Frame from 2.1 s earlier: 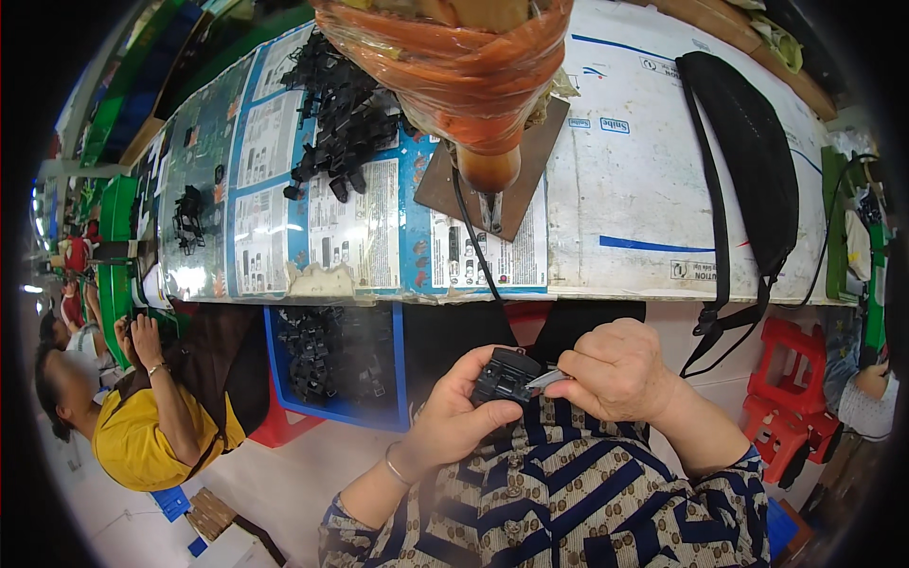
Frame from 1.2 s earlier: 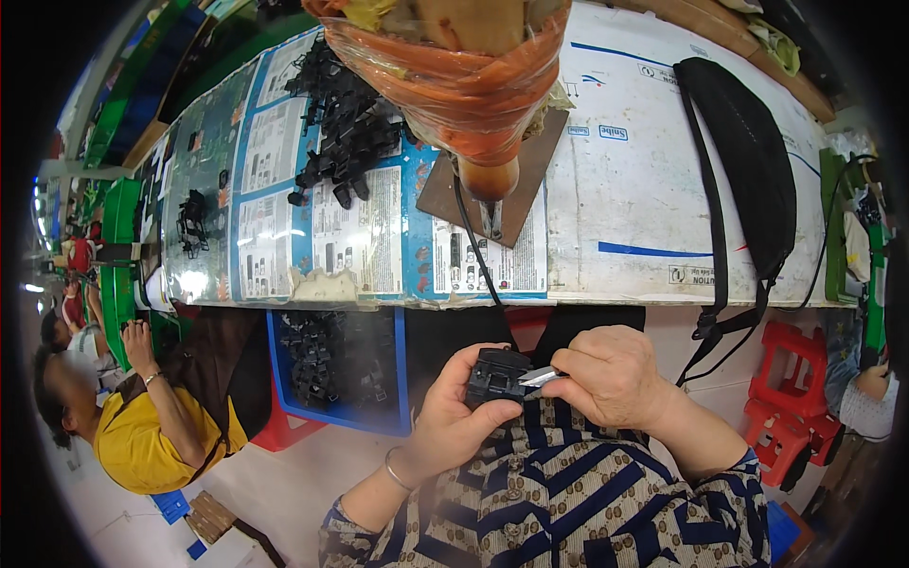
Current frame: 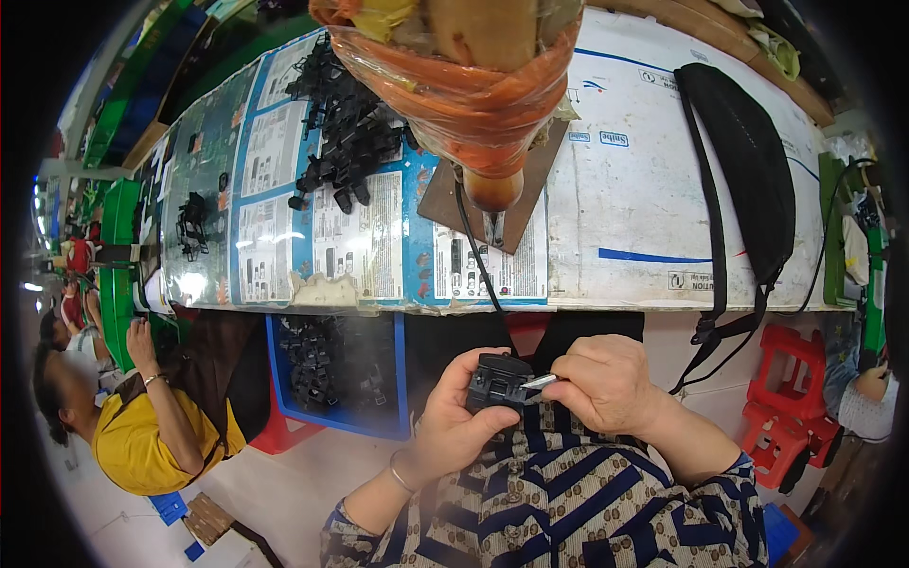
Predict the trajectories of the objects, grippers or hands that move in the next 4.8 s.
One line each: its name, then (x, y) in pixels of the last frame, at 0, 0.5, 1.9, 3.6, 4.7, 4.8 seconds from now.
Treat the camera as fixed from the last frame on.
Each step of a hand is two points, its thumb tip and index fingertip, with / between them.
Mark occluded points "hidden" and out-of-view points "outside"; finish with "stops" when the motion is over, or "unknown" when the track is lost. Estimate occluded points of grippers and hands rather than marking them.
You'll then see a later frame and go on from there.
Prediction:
black plastic molded part: (498, 383) (491, 377) (490, 355) (477, 312) (475, 284) (477, 283)
orange-handled snips: (545, 381) (542, 373) (538, 349) (543, 291) (539, 250) (539, 251)
left hand: (518, 415)/(506, 351) (505, 401)/(494, 343) (500, 383)/(481, 330) (496, 333)/(477, 294) (493, 287)/(470, 250) (494, 288)/(471, 251)
right hand: (547, 394)/(562, 377) (549, 384)/(562, 369) (542, 363)/(566, 350) (516, 320)/(501, 307) (508, 279)/(494, 264) (509, 281)/(495, 266)

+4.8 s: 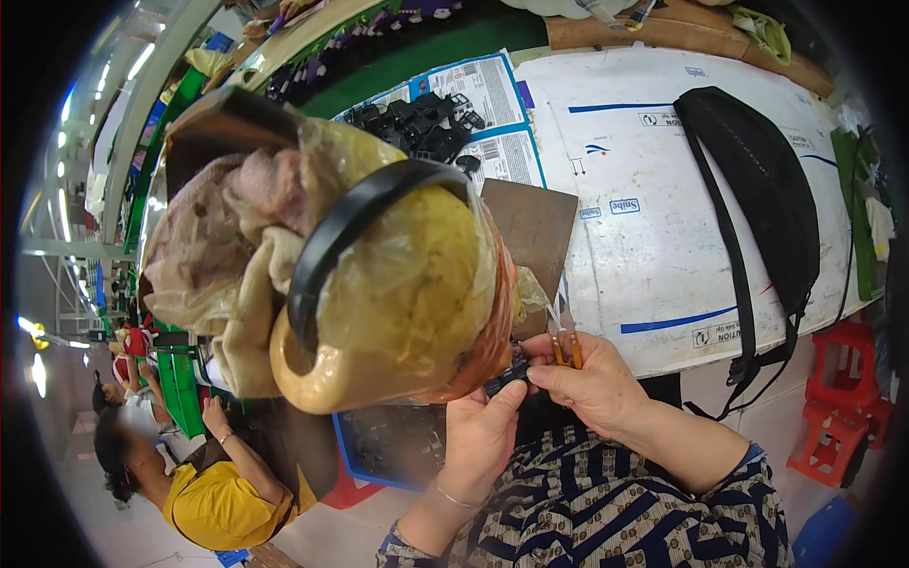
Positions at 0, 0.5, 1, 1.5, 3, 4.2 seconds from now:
black plastic molded part: (508, 375) (509, 369) (509, 371) (507, 374) (539, 476) (555, 493)
orange-handled snips: (562, 337) (565, 331) (565, 331) (563, 333) (573, 446) (575, 470)
right hand: (536, 371)/(524, 354) (538, 370)/(526, 351) (536, 371)/(526, 352) (535, 374)/(523, 355) (584, 460)/(579, 443) (591, 484)/(596, 459)

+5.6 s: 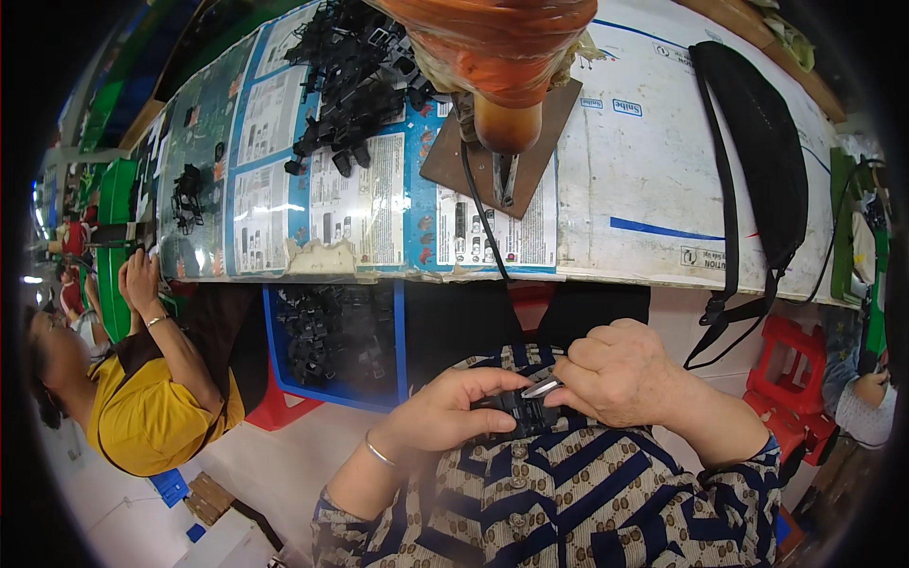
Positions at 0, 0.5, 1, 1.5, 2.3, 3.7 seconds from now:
black plastic molded part: (521, 409) (523, 405) (526, 385) (529, 354) (537, 330) (520, 252)
orange-handled snips: (547, 386) (547, 381) (570, 357) (584, 332) (588, 287) (570, 195)
left hand: (512, 422)/(533, 386) (512, 415)/(534, 382) (512, 407)/(531, 372) (510, 355)/(521, 326) (513, 326)/(526, 310) (493, 233)/(509, 231)
right hand: (558, 401)/(573, 375) (556, 391)/(582, 380) (564, 379)/(575, 354) (555, 356)/(548, 342) (562, 309)/(554, 302) (544, 207)/(536, 212)

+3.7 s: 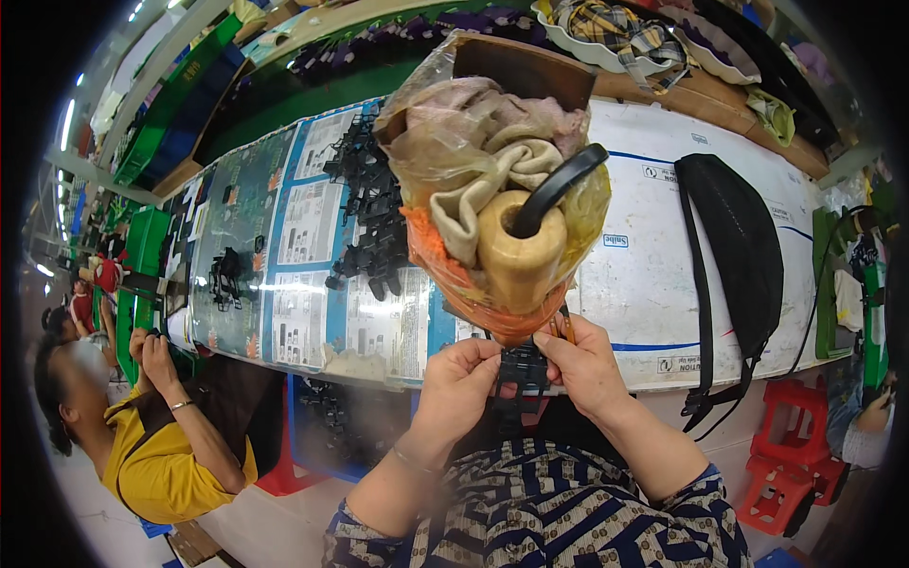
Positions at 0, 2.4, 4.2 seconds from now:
left hand: (500, 356)/(513, 354) (500, 352)/(516, 346) (490, 381)/(491, 351)

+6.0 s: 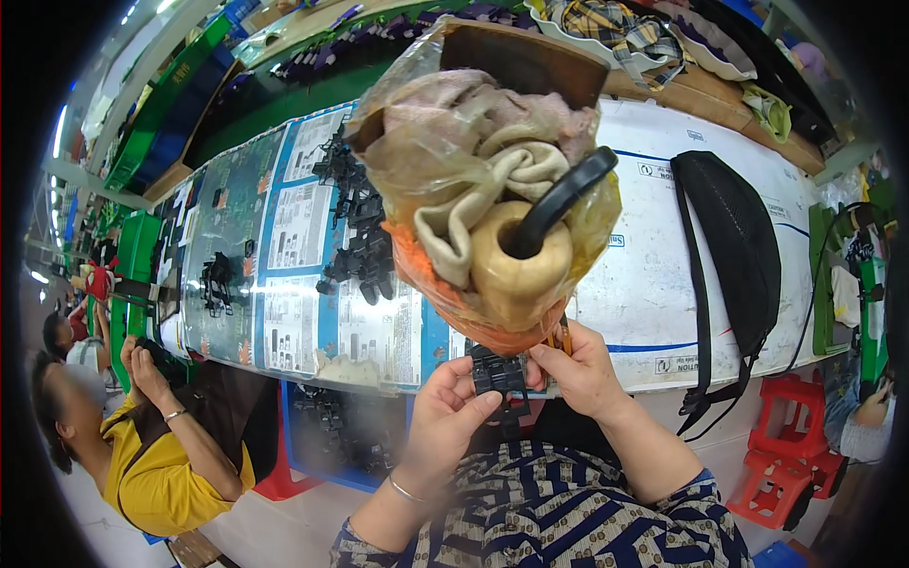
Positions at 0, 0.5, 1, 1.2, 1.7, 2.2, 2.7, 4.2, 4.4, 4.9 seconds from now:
black plastic molded part: (500, 378) (493, 377) (493, 380) (491, 380) (491, 382) (491, 383) (482, 380) hidden hidden hidden
orange-handled snips: (562, 338) (551, 345) (552, 349) (553, 351) (554, 353) (555, 352) (565, 346) (588, 330) stops
left hand: (500, 396)/(489, 360) (493, 386)/(481, 350) (492, 390)/(475, 352) (492, 392)/(473, 356) (492, 396)/(474, 355) (491, 397)/(476, 356) (483, 408)/(469, 367) (309, 373)/(297, 361) (335, 302)/(313, 266) (391, 293)/(333, 247)
right hand: (537, 348)/(525, 342) (530, 360)/(513, 348) (532, 366)/(512, 346) (530, 367)/(512, 347) (532, 368)/(513, 352) (535, 369)/(513, 356) (539, 361)/(518, 346) (561, 352)/(544, 334) stops

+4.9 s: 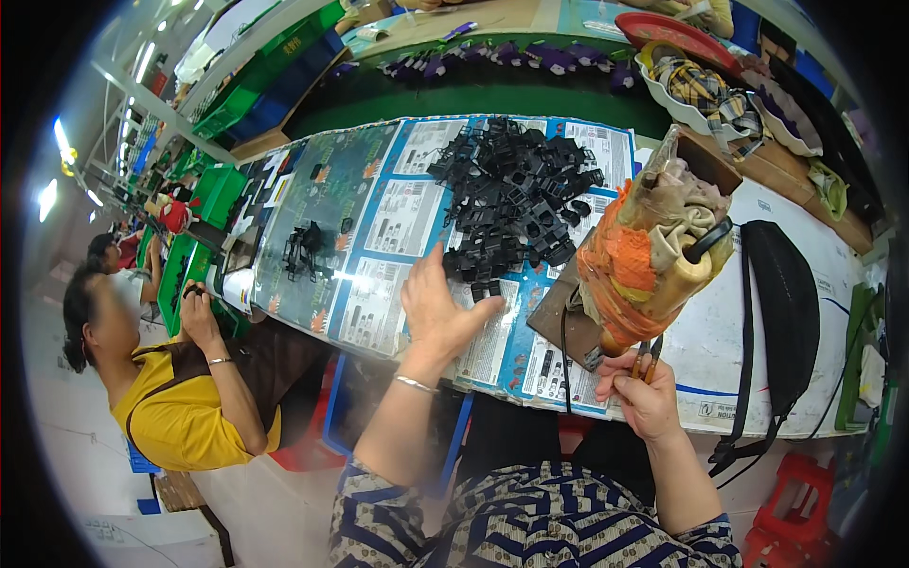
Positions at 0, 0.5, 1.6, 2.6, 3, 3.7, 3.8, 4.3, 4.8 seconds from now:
orange-handled snips: (646, 362) (648, 362) (656, 361) (623, 388) (636, 386) (631, 372) (631, 372) (629, 371) (582, 446)
black plastic molded part: hidden hidden hidden (501, 126) (483, 155) (414, 228) (415, 227) (357, 185) (486, 433)
left hand: (481, 298)/(437, 244) (435, 288)/(438, 267) (364, 435)/(360, 430) (514, 132)/(493, 114) (478, 165)/(470, 145) (384, 233)/(376, 215) (394, 233)/(381, 217) (351, 211)/(337, 196) (455, 448)/(444, 424)
right hand: (620, 379)/(608, 362) (620, 381)/(608, 362) (630, 379)/(618, 359) (626, 394)/(625, 383) (632, 389)/(628, 380) (635, 384)/(632, 374) (635, 385)/(632, 374) (632, 384)/(630, 374) (591, 456)/(591, 444)

